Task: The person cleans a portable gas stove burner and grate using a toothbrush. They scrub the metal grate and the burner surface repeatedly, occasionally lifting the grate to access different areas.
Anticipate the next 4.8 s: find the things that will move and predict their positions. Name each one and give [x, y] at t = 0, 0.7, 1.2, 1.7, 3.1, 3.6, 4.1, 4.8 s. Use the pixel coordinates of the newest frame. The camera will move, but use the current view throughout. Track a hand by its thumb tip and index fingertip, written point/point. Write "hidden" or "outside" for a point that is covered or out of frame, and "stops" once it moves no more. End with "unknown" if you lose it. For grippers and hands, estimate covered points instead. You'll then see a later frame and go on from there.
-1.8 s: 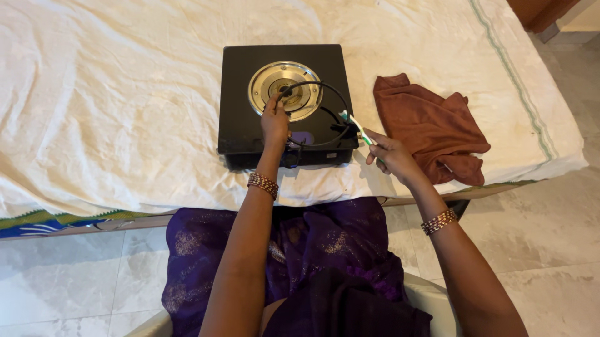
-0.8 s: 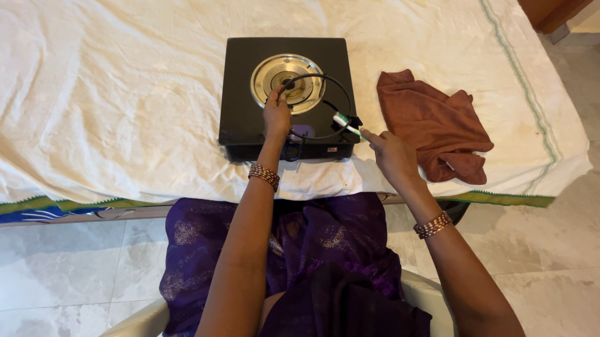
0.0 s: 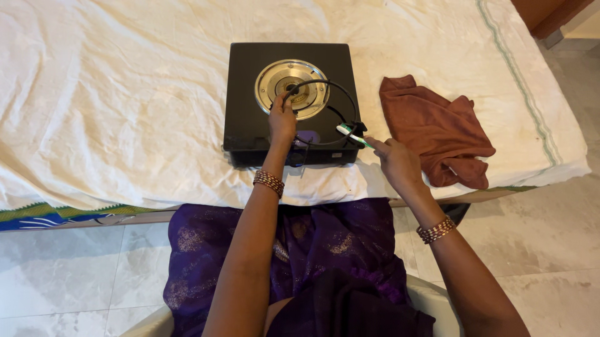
green and white toothbrush: [367, 144] [383, 143] [384, 140] [386, 142] [369, 148] [348, 169] [329, 182] [314, 198]
right hand: [378, 151]/[366, 139] [396, 151]/[383, 138] [398, 148]/[387, 136] [405, 151]/[390, 138] [380, 159]/[371, 143] [360, 173]/[347, 164] [329, 181]/[323, 166] [315, 200]/[306, 183]

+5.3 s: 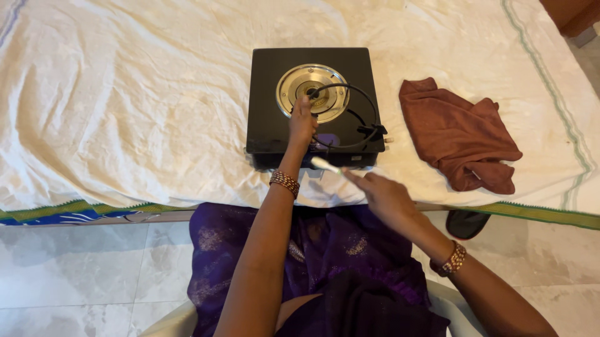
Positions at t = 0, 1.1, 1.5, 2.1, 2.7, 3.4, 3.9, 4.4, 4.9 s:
green and white toothbrush: [349, 175] [338, 198] [335, 200] [349, 164] [350, 167] [345, 167] [358, 169] [344, 191] [397, 159]
left hand: [306, 96]/[308, 95] [306, 100]/[309, 95] [305, 99]/[308, 95] [304, 100]/[306, 96] [304, 102]/[306, 97] [305, 102]/[306, 96] [305, 103]/[305, 97] [306, 104]/[307, 98] [299, 106]/[294, 108]
right hand: [370, 189]/[345, 170] [337, 199]/[335, 181] [332, 198]/[327, 184] [362, 179]/[352, 157] [371, 185]/[346, 161] [370, 188]/[344, 165] [364, 181]/[355, 156] [342, 196]/[337, 177] [399, 164]/[390, 142]

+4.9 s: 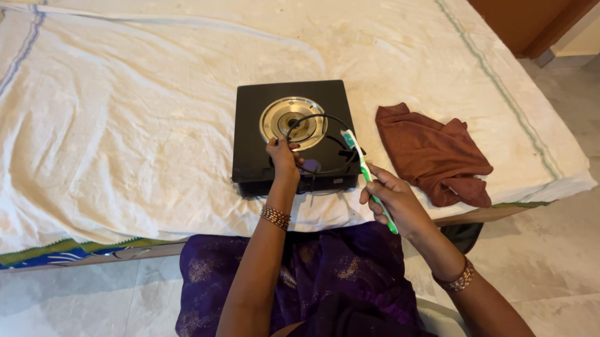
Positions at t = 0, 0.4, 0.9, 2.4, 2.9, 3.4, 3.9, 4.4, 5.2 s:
green and white toothbrush: [369, 181] [390, 167] [398, 159] [343, 204] [348, 183] [351, 185] [356, 185] [357, 174] [358, 175]
black metal burner grate: [320, 144] [337, 136] [333, 115] [314, 145] stops
left hand: [281, 137]/[277, 139] [303, 115]/[309, 123] [364, 129]/[352, 126] [328, 188]/[317, 146] [327, 192]/[318, 148] [323, 188]/[320, 158] [324, 184]/[322, 158] [322, 182]/[321, 159] [323, 193]/[318, 158]
right hand: [370, 185]/[363, 165] [390, 173]/[385, 147] [397, 159]/[394, 142] [338, 204]/[331, 184] [360, 193]/[346, 172] [361, 198]/[344, 177] [366, 199]/[350, 174] [368, 190]/[357, 161] [371, 188]/[354, 161]

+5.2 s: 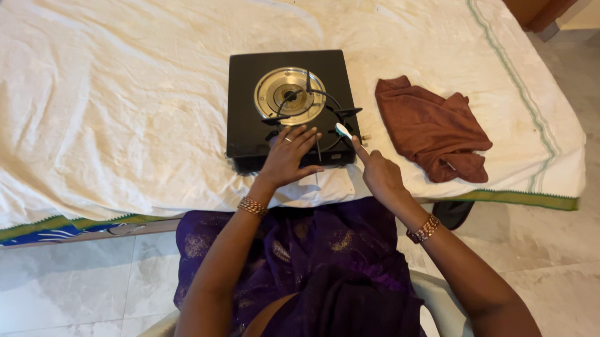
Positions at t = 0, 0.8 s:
left hand: [323, 169]/[317, 133] [290, 131]/[286, 123]

